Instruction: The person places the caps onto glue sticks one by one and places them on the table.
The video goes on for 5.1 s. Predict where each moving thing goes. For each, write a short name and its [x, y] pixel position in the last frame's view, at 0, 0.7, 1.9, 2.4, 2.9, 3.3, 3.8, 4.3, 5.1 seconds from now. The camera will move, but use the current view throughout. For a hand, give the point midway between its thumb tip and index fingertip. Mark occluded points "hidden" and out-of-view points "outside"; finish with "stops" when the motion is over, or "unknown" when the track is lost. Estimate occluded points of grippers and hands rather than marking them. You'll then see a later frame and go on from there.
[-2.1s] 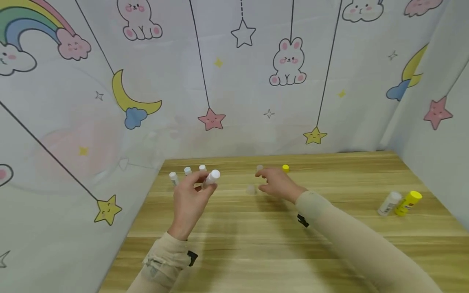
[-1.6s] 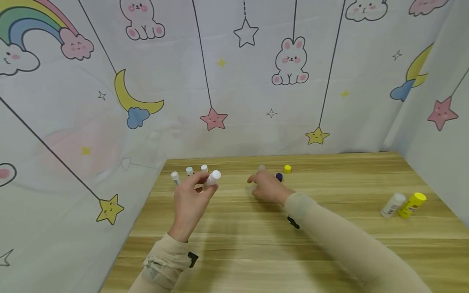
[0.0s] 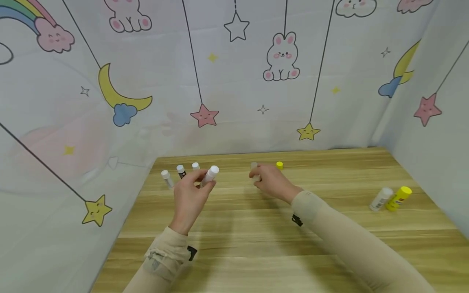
small white glue stick: [210, 175] [216, 174] [221, 174] [224, 175] [228, 177] [230, 178] [233, 179] [234, 180] [236, 181]
translucent cap: [256, 178] [260, 175] [256, 167] [256, 167] [255, 167] [253, 169] [251, 173] stops
left hand: [210, 176] [216, 174] [219, 175] [222, 177] [226, 178] [228, 179] [230, 180] [232, 181] [233, 182]
right hand: [248, 180] [253, 176] [253, 169] [251, 168] [250, 167] [247, 169] [245, 172] stops

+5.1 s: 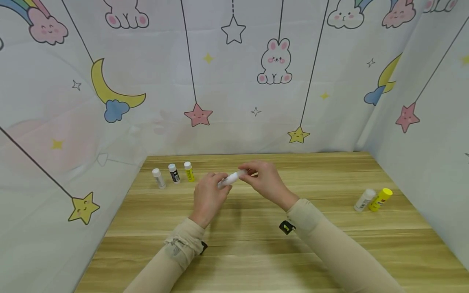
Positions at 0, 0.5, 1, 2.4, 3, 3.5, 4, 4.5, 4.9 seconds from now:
small white glue stick: [229, 180] [229, 180] [230, 181] [231, 183] [231, 182] [232, 182] [235, 186] [242, 190] [252, 194]
translucent cap: [241, 173] [241, 173] [240, 175] [239, 179] [237, 178] [242, 177] [246, 181] [251, 184] [260, 188]
left hand: [226, 181] [226, 181] [226, 181] [230, 184] [228, 184] [225, 181] [210, 175] [194, 166] [190, 166]
right hand: [234, 172] [234, 173] [233, 174] [233, 178] [232, 178] [235, 176] [238, 180] [244, 184] [254, 188]

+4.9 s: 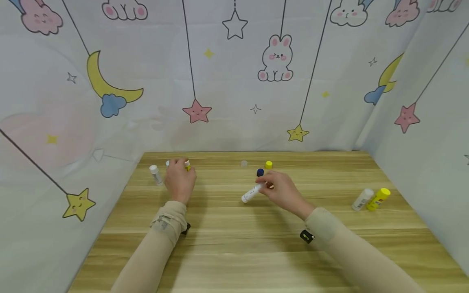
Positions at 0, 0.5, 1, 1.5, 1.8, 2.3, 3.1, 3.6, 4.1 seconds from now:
small white glue stick: [251, 193] [272, 196] [297, 197] [317, 197] [325, 198] [335, 203] [347, 201] [346, 202] [349, 199]
translucent cap: [259, 186] [280, 189] [306, 190] [325, 190] [333, 190] [343, 193] hidden hidden hidden
right hand: [253, 186] [272, 189] [296, 190] [316, 190] [323, 191] [331, 193] [341, 193] [341, 192] [337, 182]

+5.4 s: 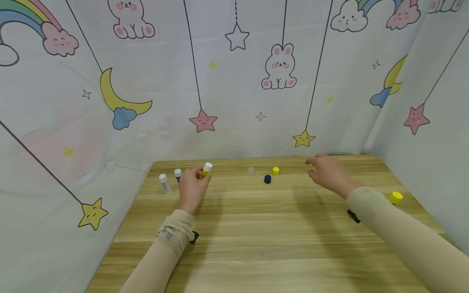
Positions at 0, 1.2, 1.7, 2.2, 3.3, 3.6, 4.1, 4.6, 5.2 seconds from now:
small yellow glue stick: [206, 171] [222, 174] [222, 174] [220, 176] [223, 176] [224, 176] [227, 176] [230, 176] [232, 178]
yellow cap: [276, 171] [276, 171] [275, 170] [275, 171] [277, 161] [278, 159] [279, 160] [277, 163] [269, 166]
left hand: [205, 170] [222, 172] [222, 173] [220, 174] [222, 174] [224, 175] [226, 175] [228, 176] [231, 177]
right hand: [302, 168] [275, 167] [271, 169] [270, 170] [270, 162] [271, 160] [273, 161] [271, 163] [263, 167]

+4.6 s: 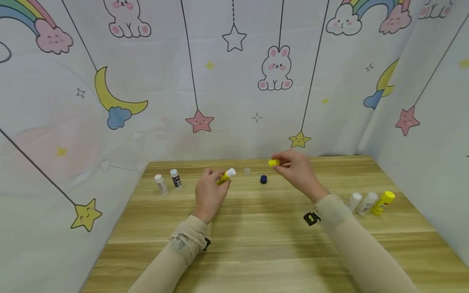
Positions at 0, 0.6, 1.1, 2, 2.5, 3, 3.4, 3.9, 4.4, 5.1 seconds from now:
small yellow glue stick: [226, 177] [229, 178] [233, 179] [238, 182] [240, 183] [241, 184] [240, 184] stops
yellow cap: [273, 163] [266, 167] [262, 170] [257, 175] [254, 177] [254, 179] [252, 179] [251, 181] [250, 183] [248, 184]
left hand: [225, 176] [228, 178] [231, 179] [237, 181] [239, 183] [240, 185] stops
right hand: [268, 163] [260, 167] [256, 171] [251, 175] [249, 177] [249, 178] [247, 179] [246, 181] stops

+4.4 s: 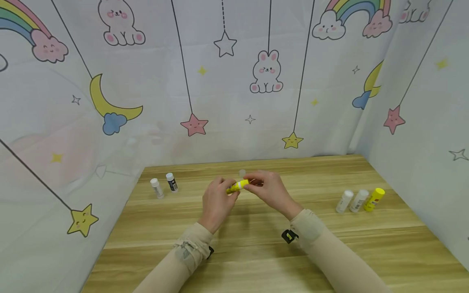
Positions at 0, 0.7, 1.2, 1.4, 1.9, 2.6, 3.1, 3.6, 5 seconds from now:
small yellow glue stick: [234, 187] [234, 188] [239, 190] [240, 190] [241, 188] [248, 191] [251, 195] [263, 197] [303, 197]
yellow cap: [244, 183] [242, 184] [245, 186] [244, 185] [248, 181] [255, 184] [258, 187] [270, 190] [309, 188]
left hand: [234, 188] [236, 188] [238, 191] [239, 191] [242, 189] [215, 175] [197, 169] [186, 167] [179, 168]
right hand: [240, 182] [238, 183] [241, 185] [240, 184] [242, 181] [249, 183] [252, 187] [262, 189] [300, 189]

